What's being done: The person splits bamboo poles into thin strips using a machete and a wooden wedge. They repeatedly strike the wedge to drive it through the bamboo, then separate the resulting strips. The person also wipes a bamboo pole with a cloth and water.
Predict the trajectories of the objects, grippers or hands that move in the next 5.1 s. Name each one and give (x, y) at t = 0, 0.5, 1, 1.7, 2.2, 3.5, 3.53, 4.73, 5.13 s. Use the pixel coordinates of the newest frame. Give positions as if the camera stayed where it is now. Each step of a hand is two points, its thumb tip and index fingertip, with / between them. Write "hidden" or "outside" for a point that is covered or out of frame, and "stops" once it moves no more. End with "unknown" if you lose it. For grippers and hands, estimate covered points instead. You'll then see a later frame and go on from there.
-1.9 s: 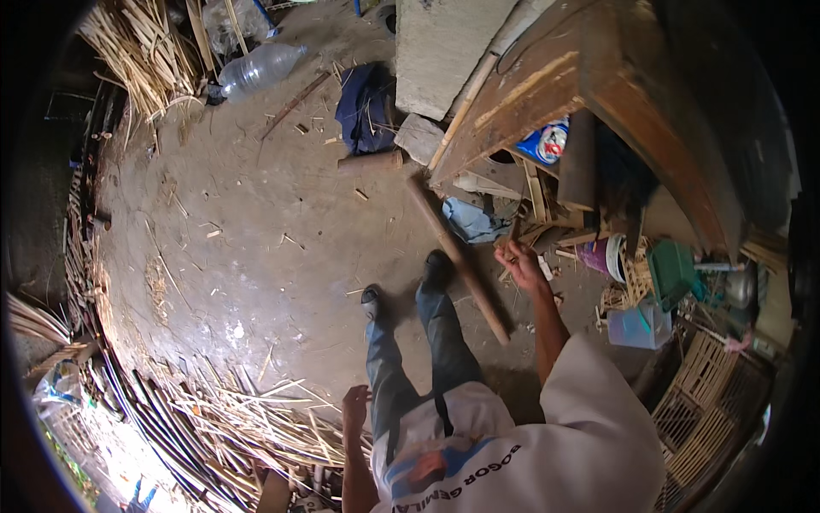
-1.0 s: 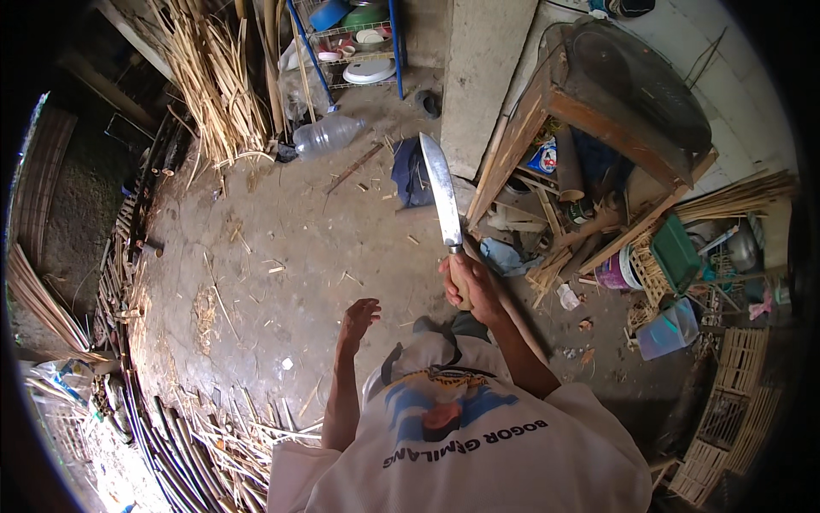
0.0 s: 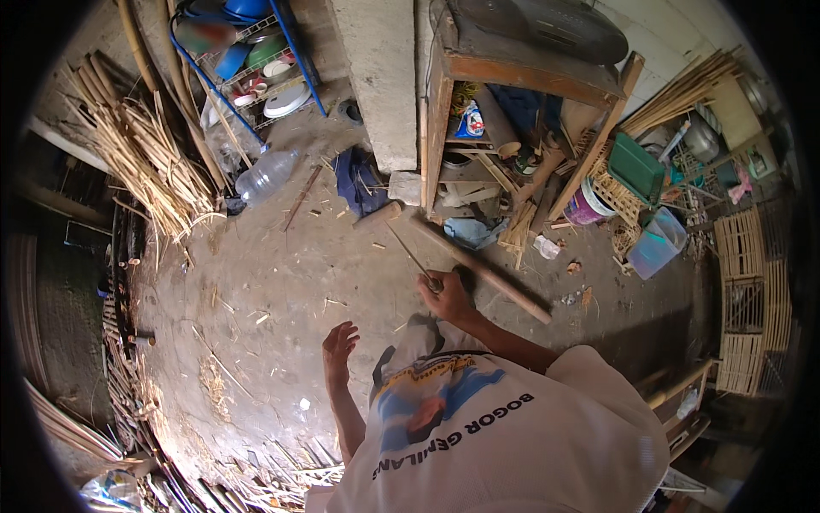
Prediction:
machete with wooden handle: (413, 258) (431, 257) (490, 284) (484, 278) (525, 311) hidden hidden hidden hidden
left hand: (343, 327)/(351, 325) (347, 343)/(351, 342) (361, 399)/(364, 398) (366, 360)/(368, 360) (384, 386)/(386, 388) (450, 354)/(449, 355) (446, 348)/(445, 350) (357, 332)/(361, 332) (347, 369)/(351, 370)
right hand: (417, 286)/(423, 288) (445, 282)/(449, 285) (496, 305)/(499, 310) (487, 295)/(493, 296) (524, 330)/(533, 325) (484, 188)/(489, 187) (486, 188)/(490, 187) (469, 232)/(470, 234) (437, 261)/(439, 263)

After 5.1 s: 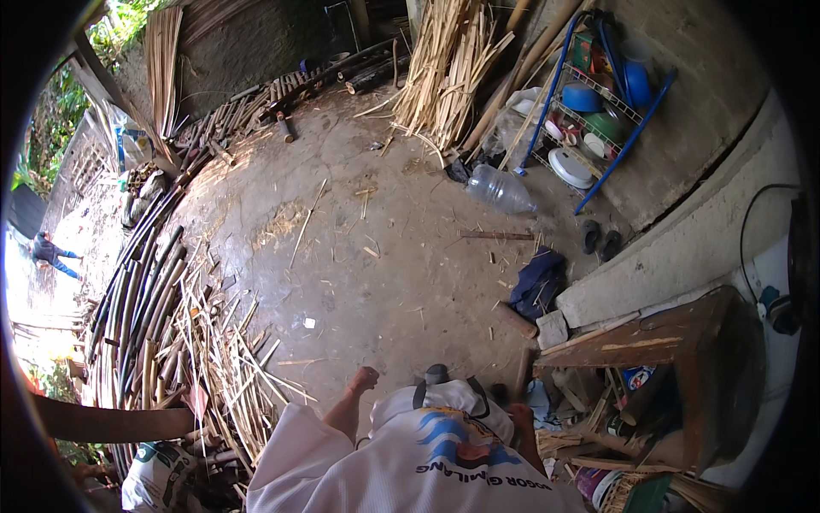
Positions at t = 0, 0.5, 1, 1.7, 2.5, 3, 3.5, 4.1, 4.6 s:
left hand: (380, 373)/(380, 375) (459, 331)/(466, 331) (536, 376)/(542, 376) (529, 358)/(541, 359) (533, 356)/(541, 356) (529, 371)/(537, 372) (523, 380)/(531, 381) (522, 378)/(528, 376) (520, 365)/(524, 369)
right hand: (512, 405)/(510, 406) (558, 317)/(551, 315) (601, 294)/(594, 284) (591, 286)/(583, 275) (587, 285)/(579, 273) (591, 286)/(582, 273) (592, 280)/(583, 267) (589, 283)/(580, 270) (578, 280)/(568, 267)

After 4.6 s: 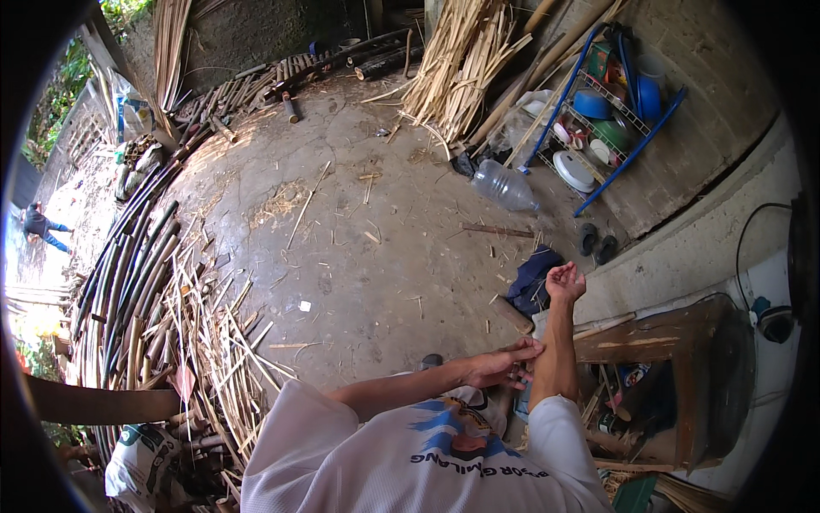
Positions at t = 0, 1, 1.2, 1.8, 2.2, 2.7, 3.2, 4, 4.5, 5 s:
left hand: (540, 350)/(540, 356) (385, 335)/(382, 340) (338, 385)/(336, 387) (414, 324)/(414, 323) (350, 407)/(351, 410) (383, 391)/(378, 388) (382, 443)/(378, 442) (367, 418)/(378, 419) (557, 443)/(554, 446) (577, 486)/(559, 490)
right hand: (585, 277)/(576, 264) (523, 381)/(522, 387) (506, 412)/(506, 416) (530, 338)/(527, 341) (514, 376)/(514, 377) (522, 405)/(520, 405) (514, 453)/(515, 455) (531, 430)/(529, 429) (495, 390)/(492, 390) (492, 423)/(489, 415)

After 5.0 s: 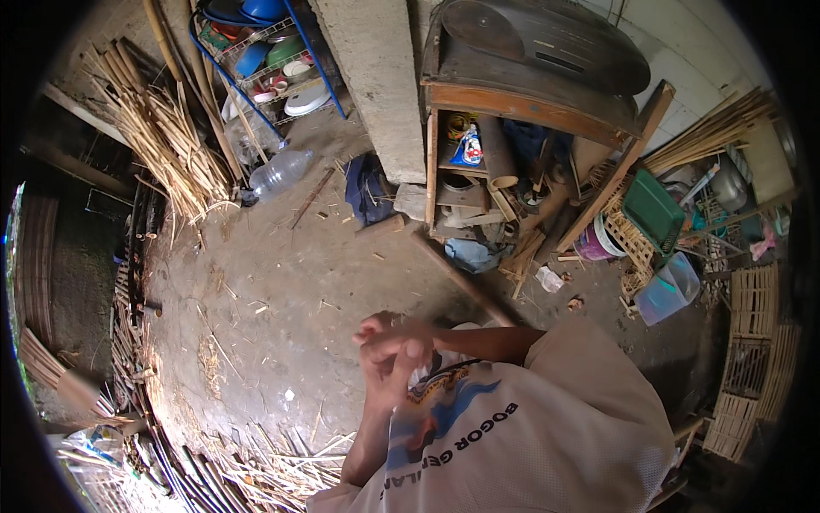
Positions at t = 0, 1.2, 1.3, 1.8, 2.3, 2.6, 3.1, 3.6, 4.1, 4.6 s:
left hand: (420, 334)/(420, 351) (430, 299)/(423, 324) (438, 309)/(428, 330) (425, 314)/(418, 338) (402, 309)/(401, 333) (398, 315)/(396, 336) (367, 316)/(380, 336) (360, 317)/(370, 341) (364, 308)/(370, 339) (373, 305)/(376, 339)
right hand: (364, 342)/(363, 337) (350, 351)/(367, 348) (350, 356)/(368, 349) (342, 361)/(368, 351) (355, 360)/(374, 348) (358, 361)/(364, 346) (356, 357)/(358, 339) stops

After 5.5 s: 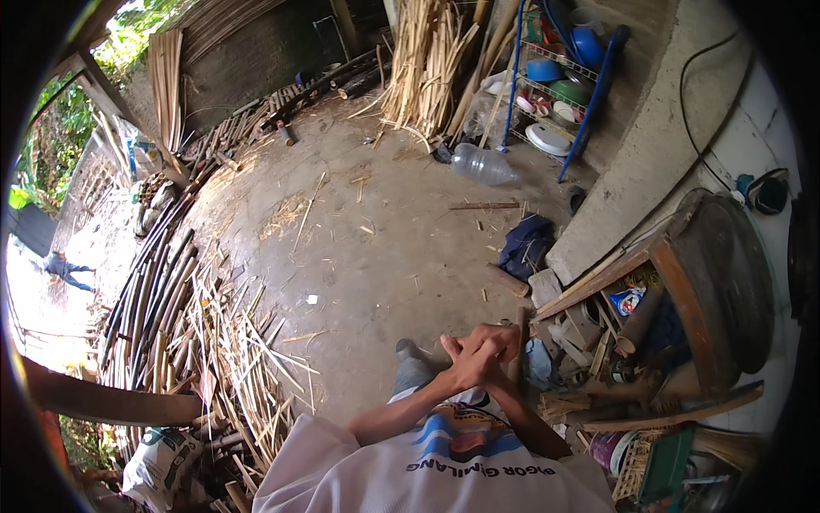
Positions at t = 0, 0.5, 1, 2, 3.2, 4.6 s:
left hand: (513, 347)/(498, 361) (491, 333)/(485, 345) (503, 333)/(491, 352) (529, 340)/(520, 362) (560, 376)/(543, 384) (535, 309)/(520, 317)
right hand: (444, 349)/(452, 349) (428, 337)/(429, 333) (436, 335)/(440, 329) (455, 336)/(460, 335) (478, 350)/(482, 339) (521, 302)/(508, 322)

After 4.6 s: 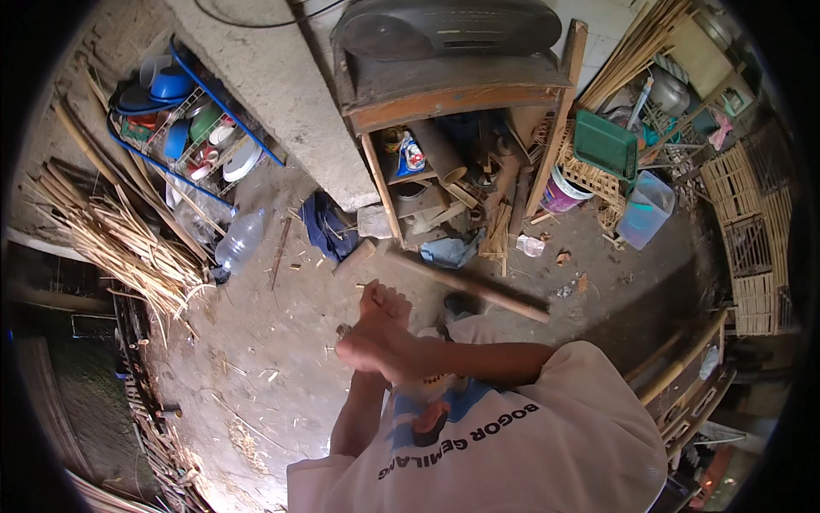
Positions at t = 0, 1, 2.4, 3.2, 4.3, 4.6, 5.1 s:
left hand: (373, 280)/(374, 303) (418, 233)/(423, 256) (462, 242)/(459, 253) (467, 253)/(461, 250) (348, 333)/(366, 291) (346, 336)/(355, 290) (222, 370)/(204, 308)
right hand: (346, 328)/(367, 338) (405, 294)/(441, 302) (403, 255)/(411, 271) (410, 257)/(426, 278) (399, 155)/(393, 146) (381, 178)/(369, 162) (462, 128)/(455, 116)

